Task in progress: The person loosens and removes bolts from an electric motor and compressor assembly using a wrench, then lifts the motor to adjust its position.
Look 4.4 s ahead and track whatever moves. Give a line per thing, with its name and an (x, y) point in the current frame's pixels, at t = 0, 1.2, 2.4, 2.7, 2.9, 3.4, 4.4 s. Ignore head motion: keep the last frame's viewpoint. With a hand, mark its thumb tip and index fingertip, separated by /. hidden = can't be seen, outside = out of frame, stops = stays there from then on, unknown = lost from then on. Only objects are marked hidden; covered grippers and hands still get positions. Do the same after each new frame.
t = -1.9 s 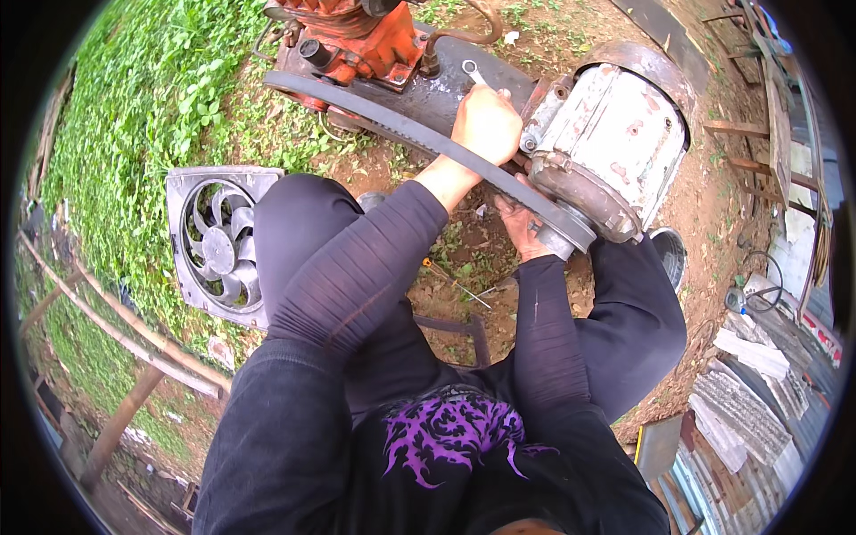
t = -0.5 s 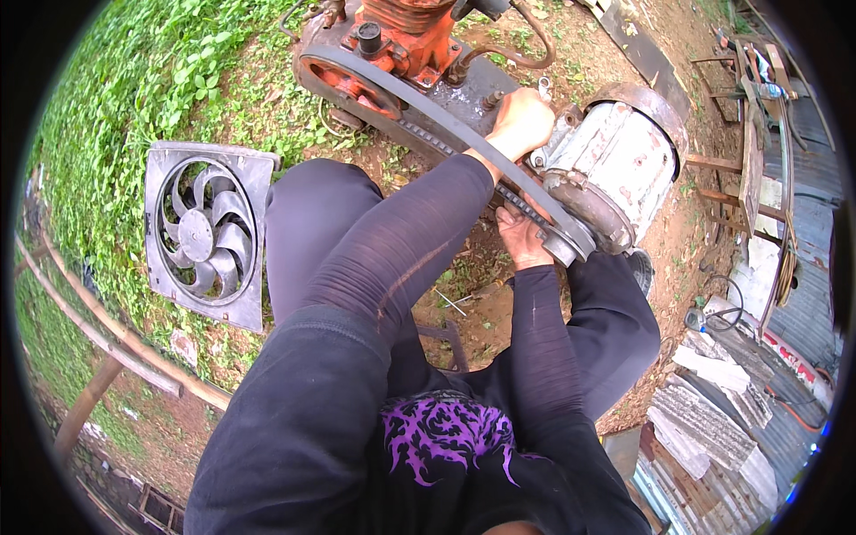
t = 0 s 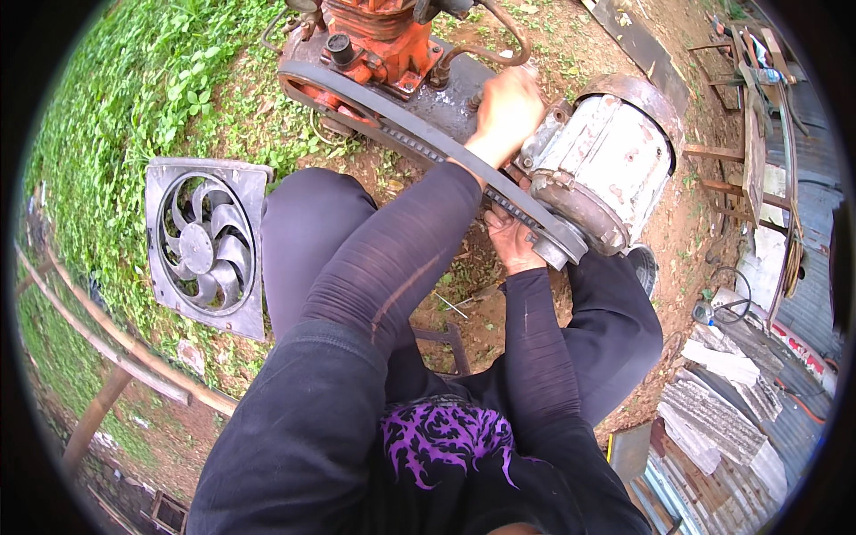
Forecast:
silver metal wrench: (530, 75) (480, 239) (535, 88) (520, 99) hidden hidden hidden
left hand: (537, 83)/(533, 91) (487, 212)/(477, 210) (584, 14)/(563, 41) (559, 58)/(533, 79) (546, 58)/(512, 45) (562, 59)/(537, 64) (568, 59)/(544, 56)
right hand: (525, 191)/(514, 173) (476, 276)/(494, 259) (667, 166)/(656, 171) (633, 200)/(628, 198) (636, 210)/(624, 202) (636, 201)/(623, 188) (629, 218)/(626, 205)

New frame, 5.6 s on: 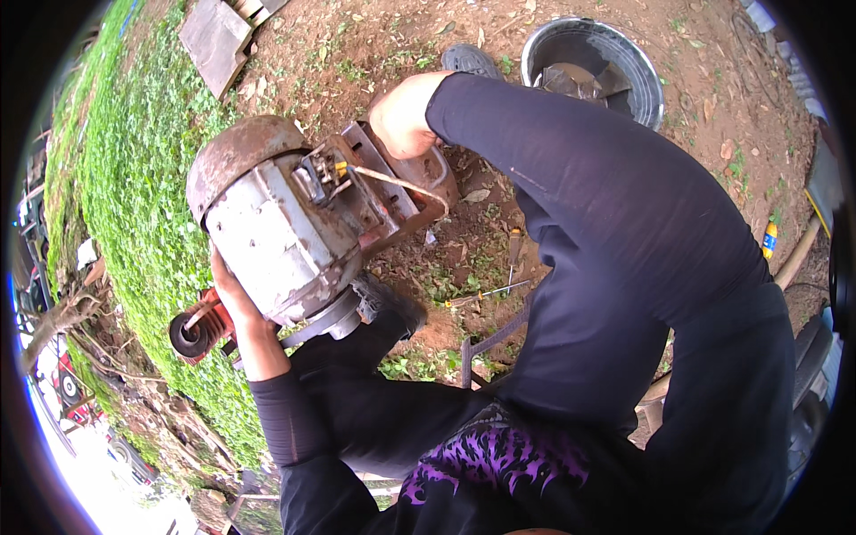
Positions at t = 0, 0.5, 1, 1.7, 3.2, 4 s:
air compressor with electric motor: (294, 234) (294, 234) (294, 234) (294, 234) (294, 234) (316, 230)
left hand: (214, 245)/(238, 220) (216, 261)/(235, 241) (220, 254)/(240, 233) (163, 340)/(188, 338) (193, 418)/(188, 396) (231, 316)/(242, 312)
right hand: (403, 144)/(410, 144) (362, 142)/(353, 140) (345, 117)/(341, 121) (330, 82)/(341, 73) (501, 230)/(505, 223) (447, 76)/(439, 76)

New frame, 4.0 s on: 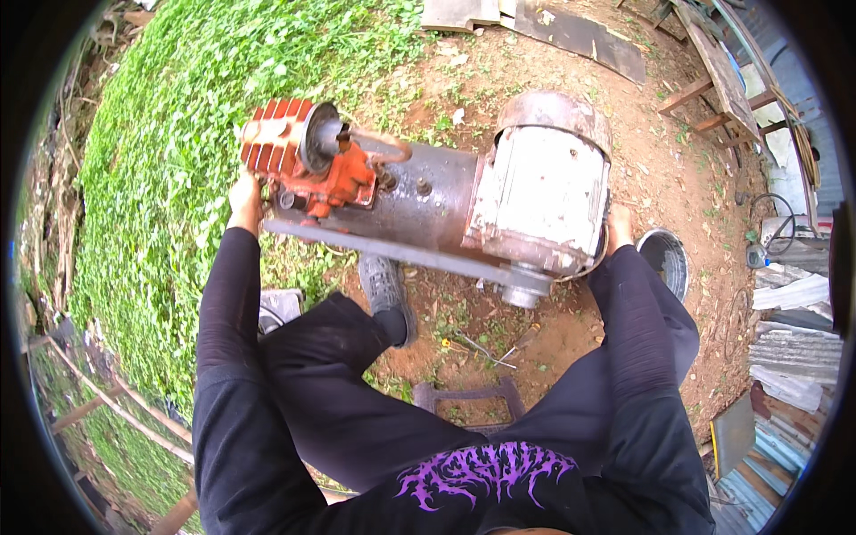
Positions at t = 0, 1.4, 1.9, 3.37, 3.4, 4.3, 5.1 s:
air compressor with electric motor: (435, 194) (488, 144) (491, 138) (449, 204) (448, 203) (486, 264) (486, 264)
left hand: (248, 169)/(257, 177) (286, 25)/(309, 34) (505, 273)/(499, 272) (414, 309)/(419, 315) (416, 306)/(421, 312) (496, 350)/(499, 335) (497, 337)/(492, 322)
right hand: (608, 202)/(600, 196) (574, 272)/(574, 266) (564, 245)/(575, 234) (469, 314)/(461, 308) (469, 312)/(460, 308) (530, 279)/(533, 266) (508, 255)/(511, 242)

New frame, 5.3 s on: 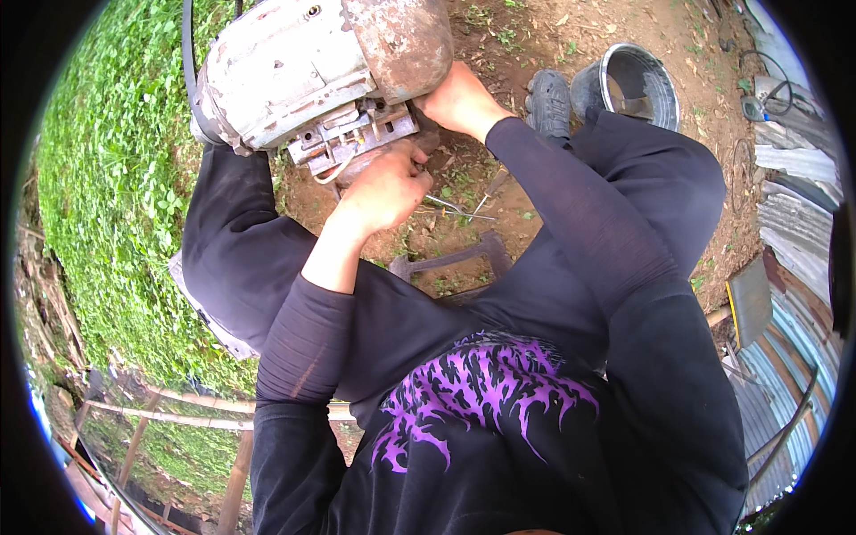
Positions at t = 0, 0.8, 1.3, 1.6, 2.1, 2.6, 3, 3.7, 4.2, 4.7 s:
right hand: (409, 91)/(410, 80) (414, 99)/(409, 81) (410, 98)/(394, 86) (398, 96)/(394, 85) (406, 98)/(394, 84) (409, 102)/(397, 86) (409, 104)/(394, 92) (405, 107)/(392, 91) (400, 107)/(389, 93) (403, 106)/(392, 85)

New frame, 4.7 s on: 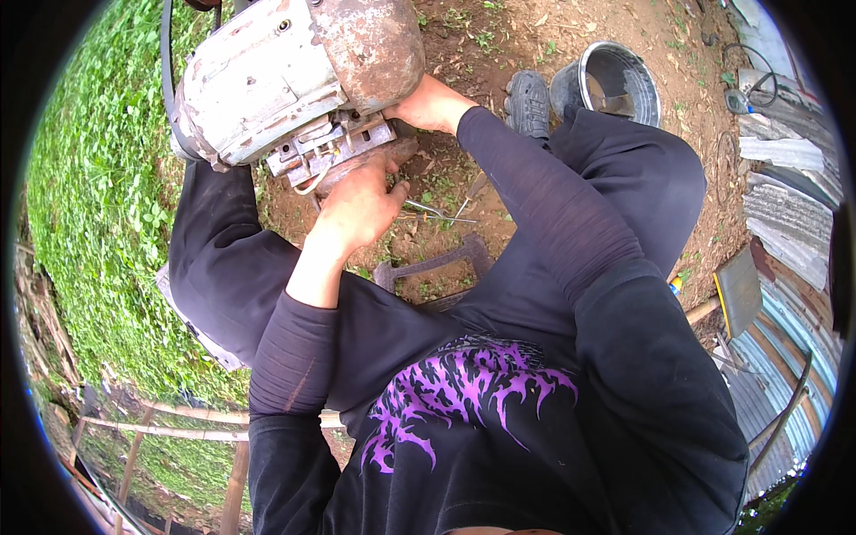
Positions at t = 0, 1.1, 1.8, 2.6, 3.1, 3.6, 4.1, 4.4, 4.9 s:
left hand: (400, 185)/(387, 171) (389, 177)/(376, 161) (371, 156)/(373, 128) (406, 223)/(397, 224) (371, 239)/(366, 242) (368, 234)/(370, 230) (386, 240)/(385, 235) (452, 191)/(448, 190) (455, 149)/(456, 139)
right hand: (381, 113)/(369, 93) (388, 104)/(391, 98) (381, 113)/(380, 112) (389, 124)/(379, 108) (373, 111)/(379, 110) (380, 106)/(378, 106) (396, 94)/(402, 96) (387, 103)/(391, 110) (359, 141)/(375, 132)

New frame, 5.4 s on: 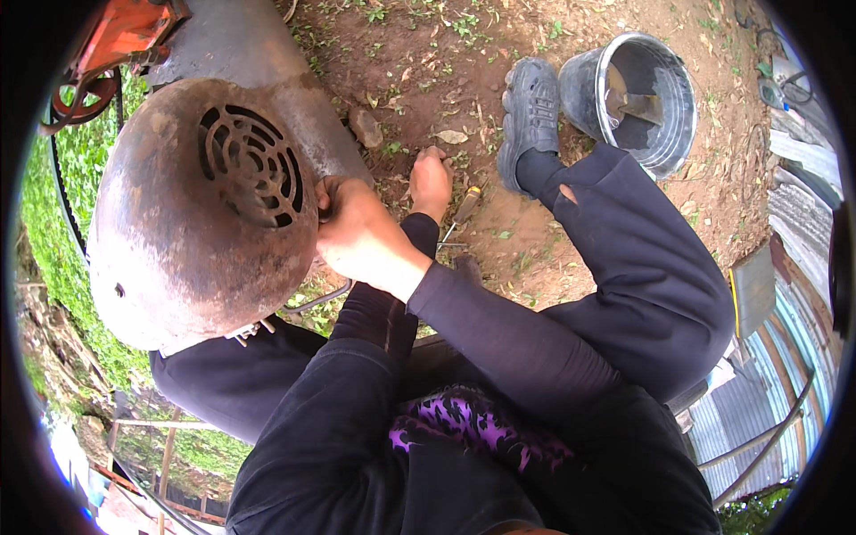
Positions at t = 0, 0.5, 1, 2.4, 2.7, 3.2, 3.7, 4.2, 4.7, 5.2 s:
left hand: (446, 160)/(442, 156) (417, 244)/(412, 233) (306, 249)/(296, 233) (278, 213)/(271, 197) (277, 218)/(271, 204) (281, 209)/(276, 213) (279, 214)/(276, 213) (285, 209)/(279, 209) (279, 209)/(279, 203) (287, 212)/(280, 213)
right hand: (306, 234)/(321, 213) (303, 215)/(313, 204) (297, 187)/(319, 192) (298, 193)/(307, 199) (299, 193)/(307, 198) (302, 189)/(309, 194) (301, 192)/(312, 196) (299, 191)/(314, 194) (298, 195)/(306, 197) (296, 195)/(300, 194)

